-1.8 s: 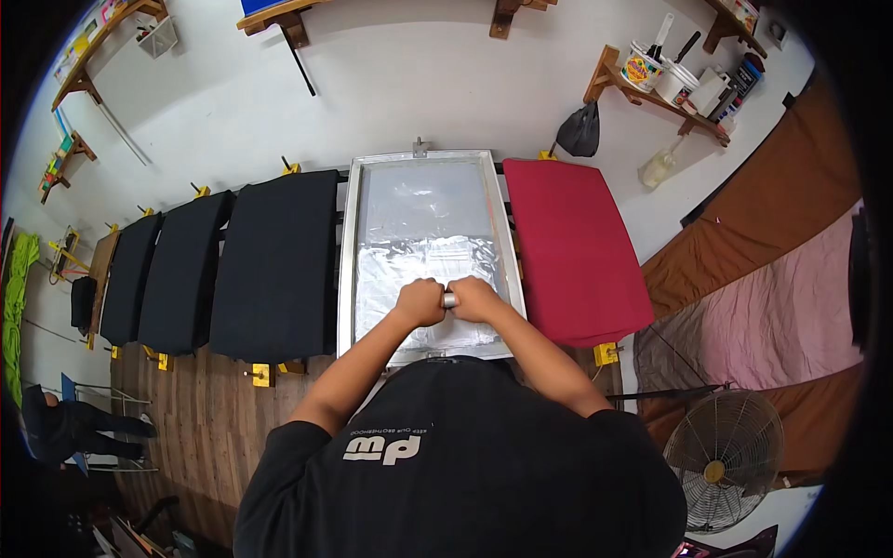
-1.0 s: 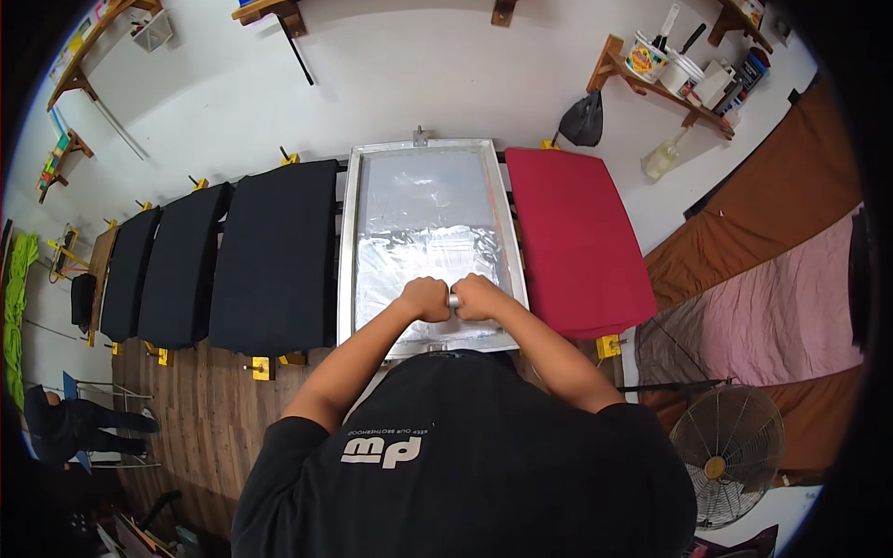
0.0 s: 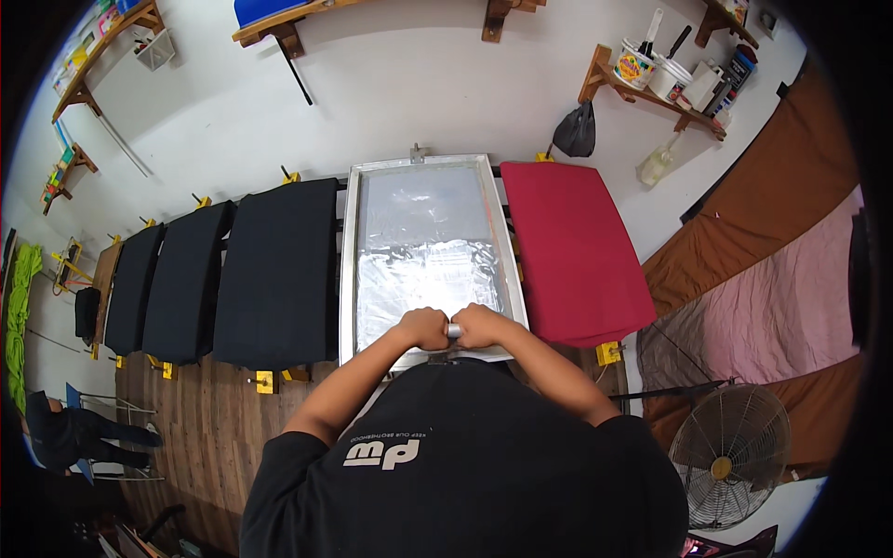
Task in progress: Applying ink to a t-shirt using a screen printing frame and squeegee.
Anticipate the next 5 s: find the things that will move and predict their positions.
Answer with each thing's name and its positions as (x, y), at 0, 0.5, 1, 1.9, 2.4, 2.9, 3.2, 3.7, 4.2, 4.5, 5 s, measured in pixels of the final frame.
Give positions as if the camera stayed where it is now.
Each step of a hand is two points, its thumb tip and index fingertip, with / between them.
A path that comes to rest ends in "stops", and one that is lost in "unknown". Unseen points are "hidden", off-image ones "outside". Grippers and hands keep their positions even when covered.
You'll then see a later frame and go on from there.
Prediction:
metal-handled squeegee: (452, 331) (451, 325) (450, 310) (451, 323) (448, 308) (452, 295) (449, 302) (451, 305) (454, 321) (452, 300) (451, 312)
left hand: (442, 342)/(440, 337) (445, 334)/(441, 325) (447, 315)/(443, 308) (442, 331)/(436, 327) (441, 313)/(440, 304) (442, 303)/(438, 300) (441, 312)/(434, 307) (444, 314)/(440, 309) (447, 335)/(442, 328) (441, 308)/(440, 303) (446, 323)/(438, 319)
right hand: (463, 342)/(462, 332) (462, 332)/(461, 325) (459, 316)/(457, 308) (462, 331)/(461, 324) (456, 313)/(454, 305) (460, 304)/(460, 298) (461, 310)/(458, 304) (460, 313)/(458, 305) (465, 332)/(463, 322) (462, 305)/(460, 299) (462, 321)/(460, 314)

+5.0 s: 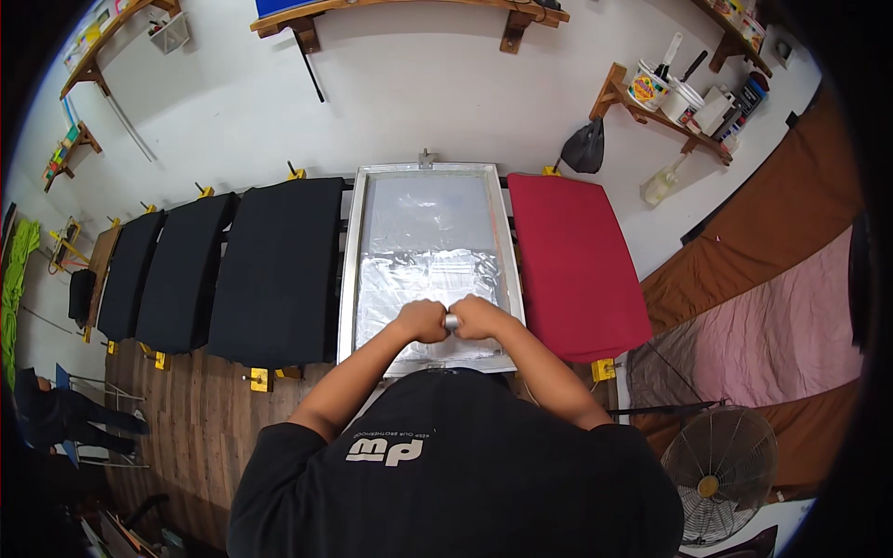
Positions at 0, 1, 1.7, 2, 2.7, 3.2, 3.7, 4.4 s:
metal-handled squeegee: (451, 321) (451, 331) (454, 340) (452, 322) (454, 340) (453, 347) (452, 284) (450, 303)
left hand: (445, 332)/(438, 327) (443, 340)/(437, 335) (445, 337)/(443, 327) (445, 337)/(438, 329) (444, 352)/(439, 346) (444, 352)/(441, 344) (436, 293)/(438, 289) (434, 309)/(434, 307)
right hand: (461, 331)/(459, 324) (463, 340)/(461, 334) (462, 339)/(461, 328) (463, 333)/(462, 325) (464, 351)/(460, 341) (463, 349)/(459, 339) (462, 293)/(456, 283) (461, 309)/(457, 302)

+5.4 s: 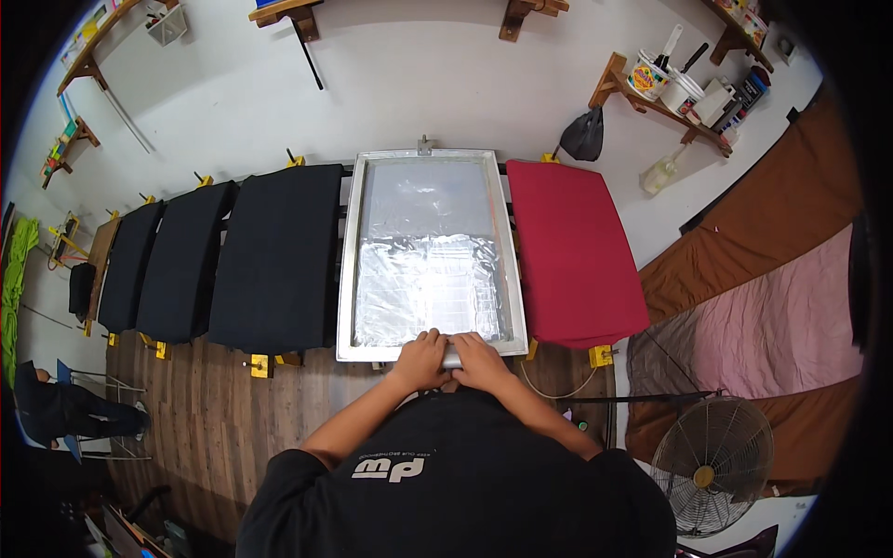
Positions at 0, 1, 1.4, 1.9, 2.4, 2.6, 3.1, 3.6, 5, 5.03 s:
metal-handled squeegee: (451, 357) (263, 347) stops
aluminium screen printing frame: (428, 248) (422, 244) (424, 228) (378, 228) (280, 253) (261, 254) (256, 254) (259, 248) (270, 254) (271, 254)
left hand: (447, 374)/(442, 340) (311, 310)/(326, 328) (313, 308)/(326, 317) (267, 304)/(284, 307) (202, 308)/(217, 313) (193, 314)/(207, 319) (192, 309)/(206, 315) (196, 305)/(208, 311) (212, 312)/(224, 321) (212, 312)/(225, 321)
right hand: (456, 372)/(453, 343) (526, 297)/(521, 316) (537, 293)/(530, 313) (499, 309)/(493, 327) (383, 339)/(381, 355) (357, 330)/(361, 348) (346, 315)/(354, 331) (346, 306)/(354, 323) (355, 312)/(363, 327) (354, 312)/(363, 327)

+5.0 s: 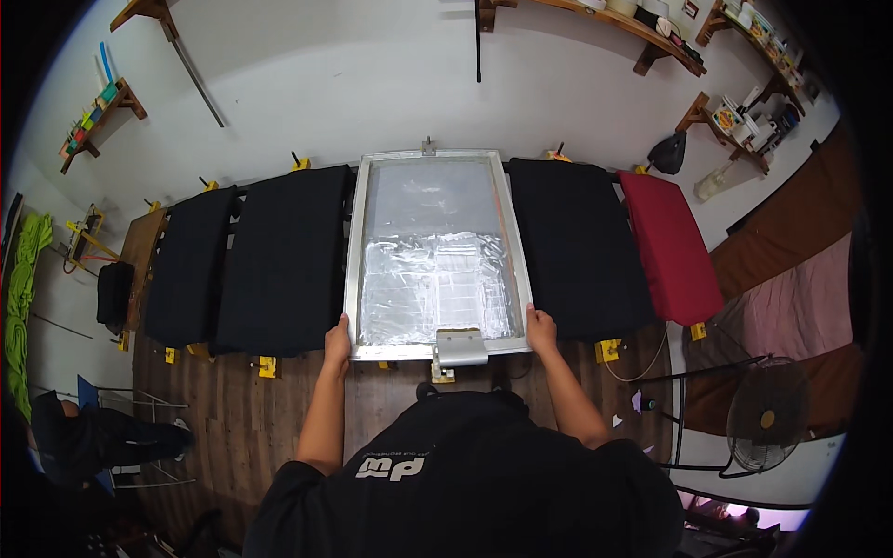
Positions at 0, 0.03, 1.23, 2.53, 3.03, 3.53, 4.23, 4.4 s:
left hand: (343, 314)/(353, 324) (344, 314)/(354, 325) (348, 315)/(351, 330) (354, 316)/(357, 329) (349, 318)/(350, 334) (350, 320)/(340, 325) (453, 372)/(447, 346) (452, 352)/(449, 337)
right hand: (531, 306)/(529, 321) (531, 306)/(529, 321) (524, 313)/(526, 321) (527, 313)/(527, 323) (522, 314)/(522, 328) (523, 313)/(523, 325) (464, 368)/(463, 348) (461, 354)/(462, 339)

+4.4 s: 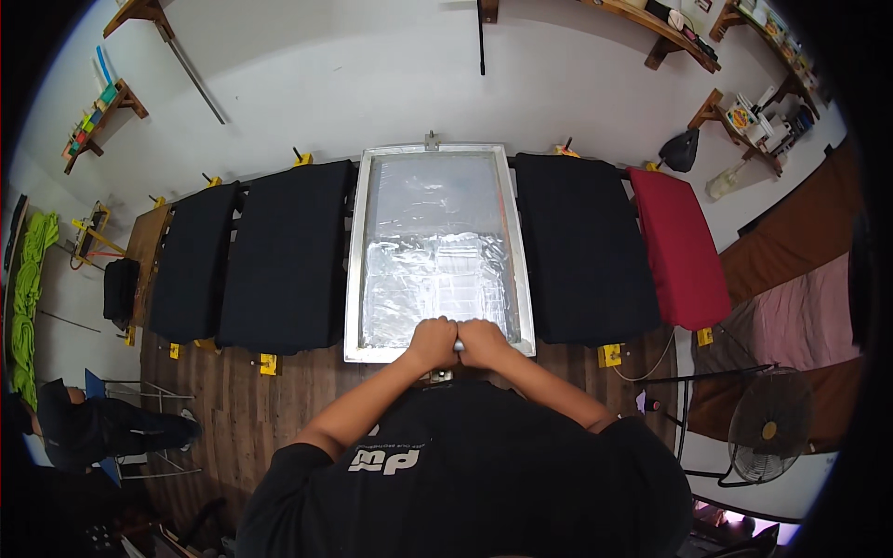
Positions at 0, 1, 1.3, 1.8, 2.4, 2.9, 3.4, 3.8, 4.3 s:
metal-handled squeegee: (458, 343) (461, 324) (458, 325) (458, 318) (460, 320) (460, 305) (458, 321) (457, 343) (457, 318)
left hand: (452, 351)/(449, 336) (458, 332)/(448, 323) (456, 326)/(450, 317) (456, 321)/(451, 313) (455, 323)/(450, 312) (454, 316)/(446, 310) (453, 331)/(445, 327) (452, 344)/(445, 336) (453, 321)/(446, 312)
right hand: (461, 354)/(463, 339) (467, 333)/(464, 323) (464, 327)/(462, 318) (464, 320)/(463, 313) (467, 322)/(464, 313) (468, 315)/(467, 307) (468, 331)/(466, 322) (468, 345)/(464, 338) (463, 321)/(461, 313)

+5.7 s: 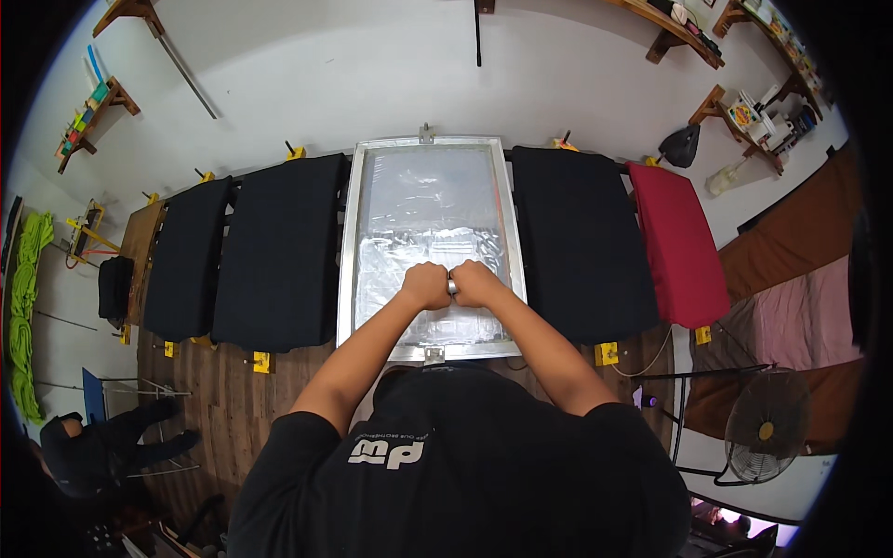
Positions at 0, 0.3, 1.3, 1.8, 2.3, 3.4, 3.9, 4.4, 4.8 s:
metal-handled squeegee: (451, 286) (451, 327) (453, 319) (452, 323) (454, 299) (454, 339) (454, 327) (453, 281) (453, 335)
left hand: (442, 295)/(439, 288) (443, 335)/(436, 329) (443, 329)/(439, 323) (446, 331)/(439, 322) (445, 308)/(445, 299) (442, 346)/(439, 340) (445, 332)/(443, 320) (447, 291)/(441, 284) (444, 343)/(437, 337)
right hand: (461, 294)/(459, 286) (461, 334)/(461, 327) (465, 328)/(462, 320) (463, 329)/(460, 321) (466, 307)/(461, 299) (465, 344)/(462, 337) (464, 329)/(462, 321) (462, 291)/(461, 285) (465, 341)/(462, 333)

